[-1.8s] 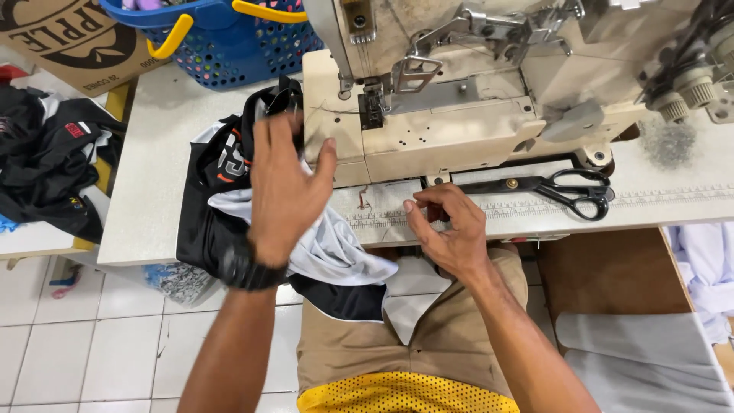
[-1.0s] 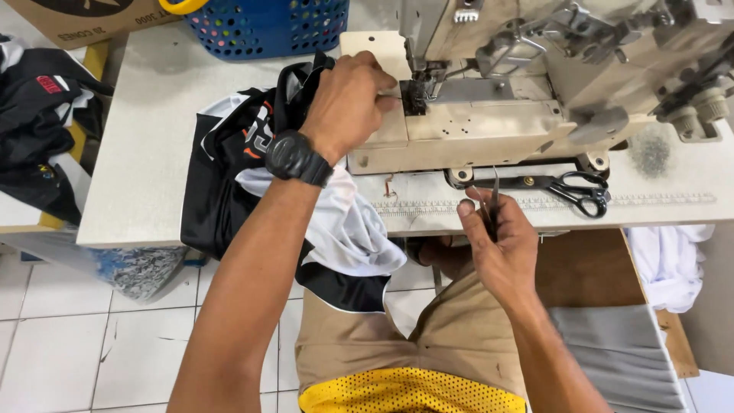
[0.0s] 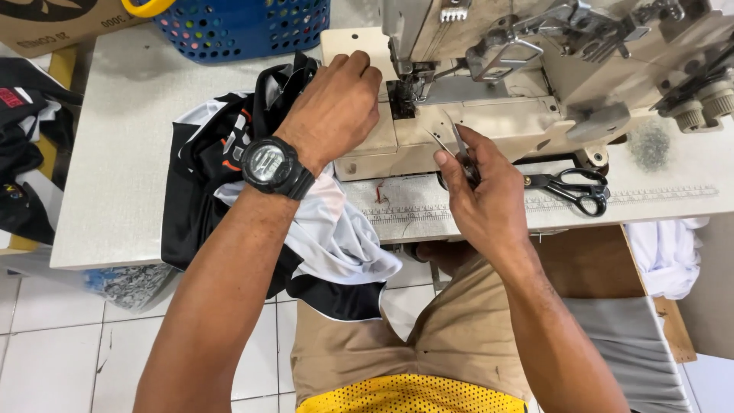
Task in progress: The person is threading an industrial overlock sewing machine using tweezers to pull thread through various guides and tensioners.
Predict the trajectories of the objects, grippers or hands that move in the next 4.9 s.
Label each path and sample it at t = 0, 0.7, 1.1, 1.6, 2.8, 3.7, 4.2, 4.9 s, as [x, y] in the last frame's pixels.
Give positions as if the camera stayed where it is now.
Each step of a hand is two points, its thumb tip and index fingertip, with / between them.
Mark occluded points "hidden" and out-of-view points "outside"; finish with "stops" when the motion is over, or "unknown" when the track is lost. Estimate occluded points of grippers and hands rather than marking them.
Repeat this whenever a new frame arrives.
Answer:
metal tweezers: [460, 151] [432, 126] [427, 119] [426, 120] [424, 117] [420, 108] stops
thin dark sewing thread: [384, 83] [399, 87] [402, 87] [396, 85] [398, 85] stops
left hand: [367, 99]/[368, 90] [397, 95]/[397, 80] [398, 95]/[400, 88] [383, 97]/[393, 78] [380, 95]/[387, 72] stops
right hand: [440, 156]/[459, 129] [423, 132]/[434, 115] [418, 123]/[428, 112] [416, 128]/[427, 121] [418, 122]/[425, 119] [416, 111]/[420, 110] stops

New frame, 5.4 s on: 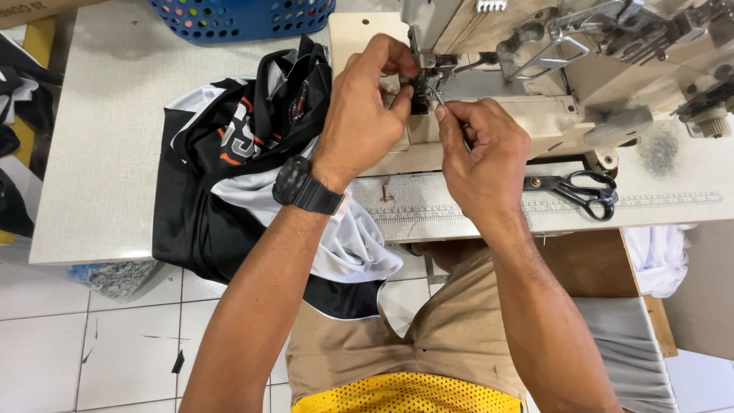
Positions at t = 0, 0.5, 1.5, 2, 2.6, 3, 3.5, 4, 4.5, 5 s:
metal tweezers: [443, 108] [460, 111] [445, 124] [452, 114] [482, 113] [459, 137] [465, 145] [467, 141] [470, 142] [472, 150]
thin dark sewing thread: [420, 85] [432, 88] [414, 104] [409, 111] [410, 117] [416, 143] [419, 144] [422, 144] [428, 143] hidden
left hand: [404, 94]/[410, 73] [425, 90]/[418, 84] [403, 99]/[391, 70] [392, 109]/[408, 94] [361, 88]/[338, 95] [374, 102]/[360, 95] [383, 123]/[376, 118] [380, 115]/[377, 106] [393, 110]/[360, 103] [340, 118]/[312, 98]
right hand: [444, 111]/[440, 117] [454, 109]/[454, 113] [424, 112]/[430, 94] [420, 119]/[420, 122] [428, 126]/[445, 136] [427, 151]/[433, 156] [435, 151]/[436, 151] [435, 149]/[443, 150] [438, 149]/[445, 153] [439, 155]/[443, 158]

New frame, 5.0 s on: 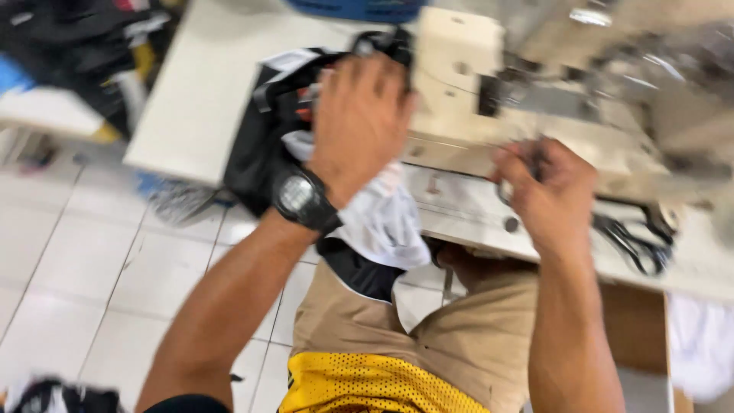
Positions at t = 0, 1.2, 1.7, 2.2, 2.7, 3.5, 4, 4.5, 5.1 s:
metal tweezers: [533, 156] hidden hidden hidden [459, 154] [520, 141] stops
left hand: [417, 95]/[397, 73] outside outside outside [289, 320]/[277, 293] [459, 85]/[446, 78] [451, 88]/[447, 77] [458, 97]/[472, 89] [453, 92]/[477, 85]

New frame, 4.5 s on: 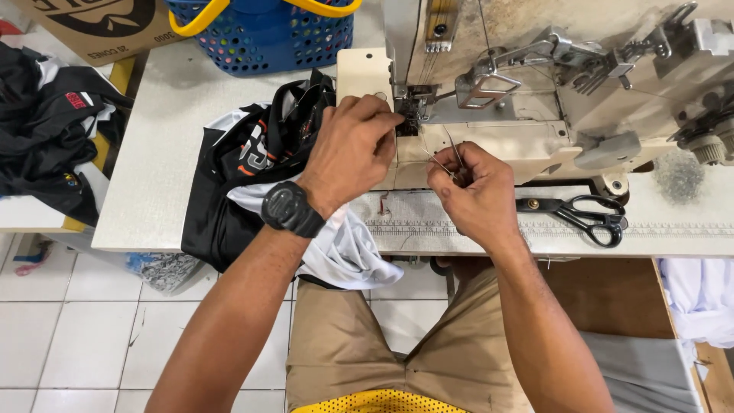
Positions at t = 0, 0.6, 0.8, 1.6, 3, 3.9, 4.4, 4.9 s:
left hand: [388, 138]/[399, 127] [382, 135]/[403, 123] [380, 130]/[406, 115] [363, 129]/[371, 121] [374, 95]/[368, 100] [393, 110]/[398, 107] [376, 104]/[376, 92] [363, 125]/[396, 102]
right hand: [436, 171]/[434, 167] [435, 171]/[435, 166] [434, 170]/[433, 165] [436, 168]/[436, 165] [440, 171]/[435, 170] [438, 170]/[436, 171] [436, 167]/[435, 170] [423, 175]/[423, 177]

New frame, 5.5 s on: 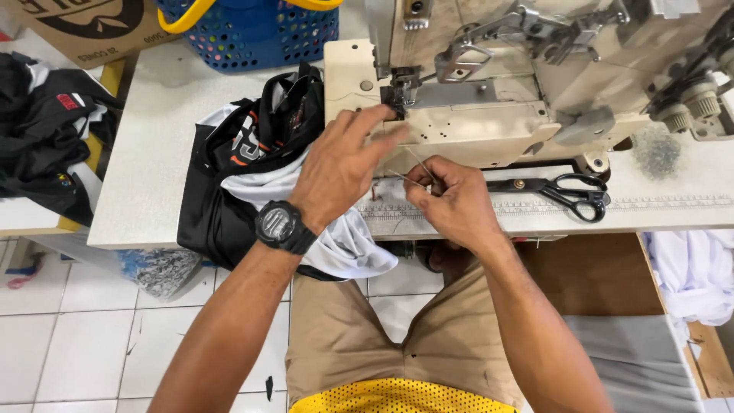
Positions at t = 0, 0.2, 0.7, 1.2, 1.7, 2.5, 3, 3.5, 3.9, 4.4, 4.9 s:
metal tweezers: [425, 179] [428, 176] [461, 184] [416, 198] [419, 197] [419, 197] [419, 197] [411, 194] [417, 195] [378, 189] [360, 193]
black tailor's scissors: [541, 187] [541, 187] [541, 187] [541, 187] [547, 190] [534, 166] [542, 200] [530, 193] stops
thin dark sewing thread: [401, 155] [402, 156] [400, 156] [396, 151] [391, 152] [398, 151] [385, 114] [382, 136] [374, 122] [378, 126] [399, 128]
left hand: [380, 145]/[403, 135] [393, 154]/[401, 153] [395, 157]/[393, 158] [391, 155]/[390, 153] [388, 152]/[387, 156] [396, 149]/[395, 155] [381, 114]/[381, 111] [378, 137]/[380, 135] [369, 124]/[374, 121] [373, 128]/[381, 126] [392, 133]/[399, 129]
right hand: [411, 189]/[409, 184] [416, 191]/[413, 185] [441, 196]/[439, 189] [425, 212]/[410, 199] [480, 203]/[471, 179] [430, 171]/[435, 163] [481, 192]/[461, 181] [420, 198]/[421, 197] [435, 192]/[433, 206] [401, 189]/[411, 190] [405, 128]/[381, 112]

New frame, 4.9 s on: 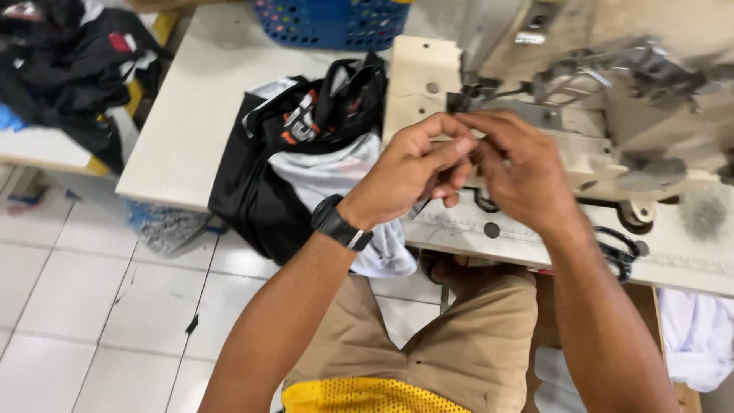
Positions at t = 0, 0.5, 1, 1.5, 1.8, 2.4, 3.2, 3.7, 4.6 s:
metal tweezers: [427, 197] [412, 157] [411, 147] [410, 138] [431, 123] [438, 128] [439, 129] [450, 124] [470, 120]
thin dark sewing thread: [473, 138] [445, 138] [444, 132] [441, 130] [448, 129] [442, 132] [442, 131] [457, 123] [474, 117]
left hand: [466, 141]/[473, 138] [381, 124]/[396, 123] [370, 160]/[383, 119] [391, 138]/[402, 102] [419, 131]/[416, 114] [420, 130]/[420, 131] [422, 131]/[423, 133] [430, 126]/[433, 127] [446, 124]/[443, 126]
right hand: [476, 138]/[458, 118] [452, 140]/[450, 133] [443, 137]/[444, 130] [449, 134]/[445, 131] [455, 133]/[456, 131] [446, 133]/[445, 136] [445, 135]/[443, 138] [458, 185]/[483, 173] [479, 172]/[481, 170]

